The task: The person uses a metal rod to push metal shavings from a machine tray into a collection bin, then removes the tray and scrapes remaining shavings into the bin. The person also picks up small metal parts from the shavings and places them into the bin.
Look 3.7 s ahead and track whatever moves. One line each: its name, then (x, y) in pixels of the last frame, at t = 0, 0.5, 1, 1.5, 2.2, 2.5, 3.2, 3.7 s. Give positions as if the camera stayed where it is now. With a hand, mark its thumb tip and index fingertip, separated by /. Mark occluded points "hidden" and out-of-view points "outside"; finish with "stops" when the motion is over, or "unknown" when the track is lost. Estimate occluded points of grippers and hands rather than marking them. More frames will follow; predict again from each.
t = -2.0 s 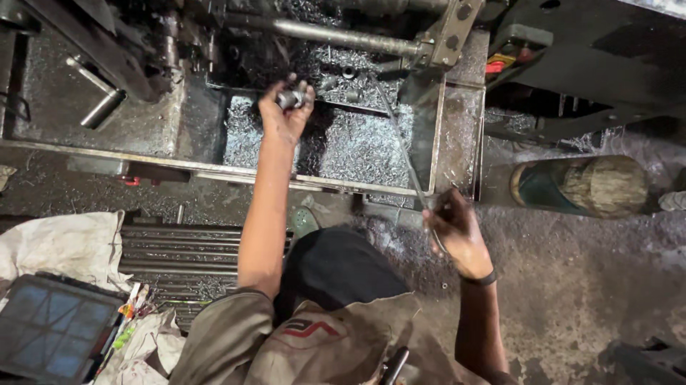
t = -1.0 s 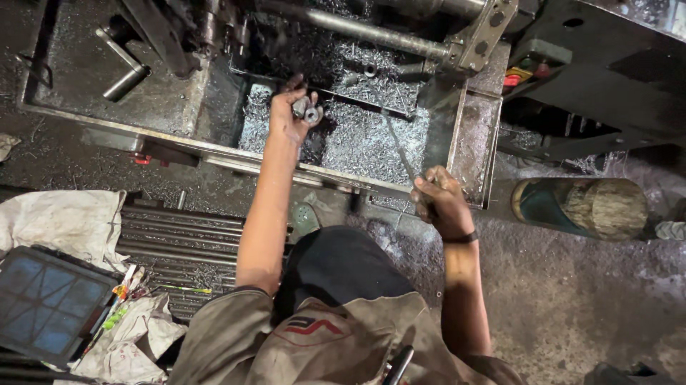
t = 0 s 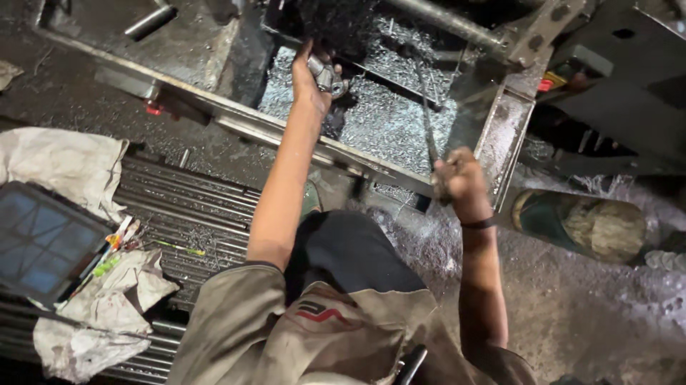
long metal hook rod: (427, 123) (374, 102) (361, 95) (371, 83) (406, 79) (399, 84) (375, 98) (348, 100)
handful of steel bushings: (325, 75) (289, 80) (292, 75) stops
left hand: (308, 40)/(318, 57) (303, 66)/(292, 73) (307, 61)/(297, 65) stops
right hand: (444, 163)/(448, 165) (397, 133)/(400, 138) (384, 119)/(389, 123) (382, 104)/(395, 108) (416, 93)/(431, 89) (411, 97)/(426, 91) (395, 127)/(403, 131) (360, 127)/(372, 125)

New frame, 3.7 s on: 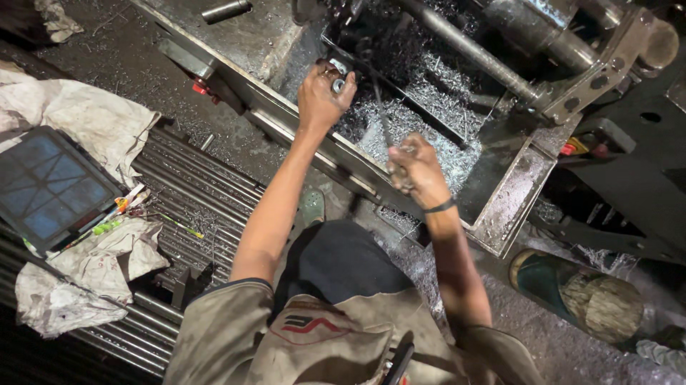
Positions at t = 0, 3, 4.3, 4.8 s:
long metal hook rod: (384, 120) (443, 103) (437, 326) outside
handful of steel bushings: (337, 84) (342, 83) (455, 241) (332, 378)
stack of steel bushings: hidden hidden (524, 297) outside
left hand: (353, 75)/(342, 78) (360, 78)/(343, 75) (488, 219)/(488, 247) outside
right hand: (389, 147)/(401, 147) (442, 79)/(444, 87) (355, 382)/(362, 373) outside

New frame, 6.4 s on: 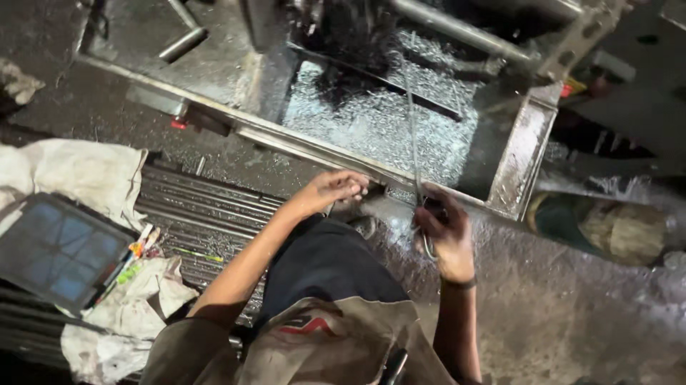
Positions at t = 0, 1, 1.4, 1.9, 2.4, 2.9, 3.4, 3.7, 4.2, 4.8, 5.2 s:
long metal hook rod: (414, 144) (465, 118) (462, 160) (441, 144) (434, 139) (419, 143) (425, 123) (426, 116) (419, 127) (409, 125) (393, 133)
handful of steel bushings: hidden hidden hidden hidden (337, 25) (325, 75) (361, 104) (380, 118) (339, 93) (319, 91) (321, 93)
small steel bushing: hidden (416, 82) (416, 82) (416, 82) (419, 77) (391, 55) hidden hidden hidden hidden hidden
left hand: (357, 189)/(365, 183) (344, 126)/(342, 122) (346, 59)/(345, 45) (342, 27)/outside (354, 23)/(333, 1) (318, 38)/(335, 59) (375, 129)/(375, 130) (372, 131)/(382, 121) (328, 54)/(346, 71) (314, 57)/(321, 61) (305, 46)/(324, 59)
right hand: (421, 214)/(424, 189) (482, 149)/(481, 138) (490, 227)/(490, 209) (451, 207)/(450, 195) (449, 208)/(443, 199) (436, 231)/(436, 208) (431, 171)/(433, 157) (433, 166)/(434, 152) (444, 194)/(441, 178) (424, 173)/(425, 159) (433, 200)/(425, 183)

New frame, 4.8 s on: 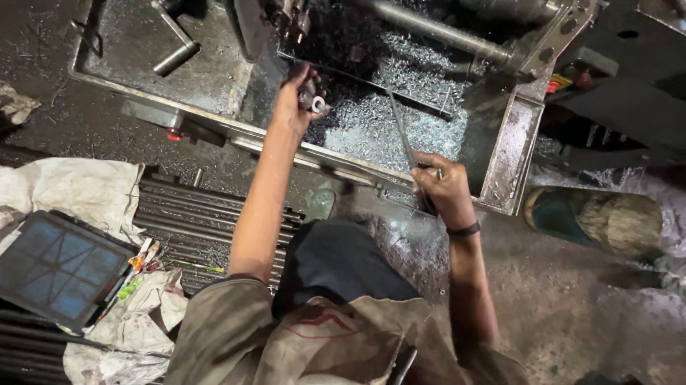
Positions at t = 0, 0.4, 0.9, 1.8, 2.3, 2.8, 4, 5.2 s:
long metal hook rod: (400, 126) (385, 135) (409, 62) (411, 59) (410, 74) (392, 134) (401, 72) (475, 96)
handful of steel bushings: (312, 98) (313, 100) (301, 80) (302, 84) (309, 89) (300, 90) (239, 89) (279, 97)
left hand: (305, 66)/(312, 70) (296, 56)/(315, 67) (280, 58)/(294, 57) (286, 61)/(300, 59) (292, 55)/(302, 47) (272, 54)/(298, 63) (254, 82)/(266, 78) (298, 92)/(289, 86)
right hand: (416, 172)/(417, 159) (426, 198)/(418, 181) (422, 101)/(420, 70) (426, 104)/(421, 78) (418, 101)/(412, 83) (434, 224)/(430, 197) (431, 113)/(433, 114) (494, 124)/(520, 139)

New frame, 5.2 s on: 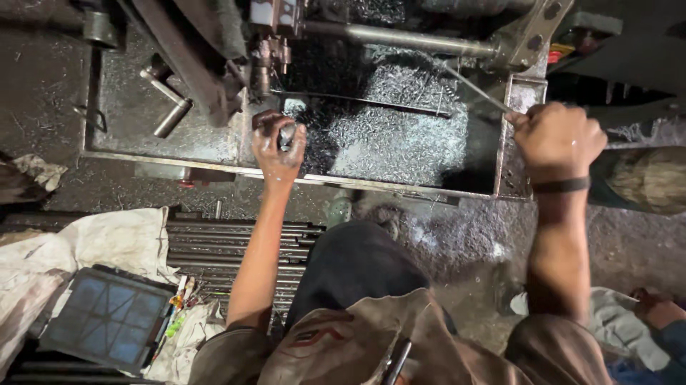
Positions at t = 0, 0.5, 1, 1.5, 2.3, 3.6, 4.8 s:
long metal hook rod: (477, 91) (386, 93) (388, 109) (391, 124) (398, 102) (465, 192) hidden
handful of steel bushings: (283, 135) (281, 133) (280, 138) (260, 129) (337, 292) (399, 372) hidden
left hand: (300, 126)/(290, 123) (298, 125)/(289, 121) (297, 129)/(286, 122) (278, 116)/(271, 109) (310, 293)/(323, 280) (398, 366)/(403, 360) (401, 341)/(405, 342)
right hand: (502, 116)/(532, 125) (415, 113)/(398, 86) (396, 92)/(395, 66) (411, 182)/(410, 148) (437, 172)/(441, 170) (490, 250)/(490, 241) (479, 125)/(470, 108)

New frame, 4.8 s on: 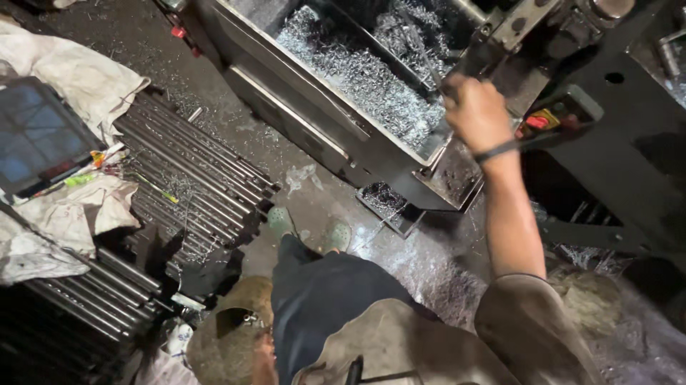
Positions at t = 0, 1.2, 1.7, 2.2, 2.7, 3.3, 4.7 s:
long metal hook rod: hidden (387, 51) (419, 11) (419, 47) (436, 57) (435, 120) (436, 123)
left hand: (274, 314)/(278, 318) (224, 244)/(228, 250) (246, 253)/(246, 255) (257, 251)/(260, 256) (263, 255)/(262, 254) (406, 41)/(395, 8) (394, 39)/(378, 23)
right hand: (443, 97)/(443, 79) (413, 77)/(402, 58) (420, 34)/(419, 17) (421, 66)/(420, 43) (456, 127)/(459, 108) (427, 161)/(430, 149) (427, 166)/(437, 153)

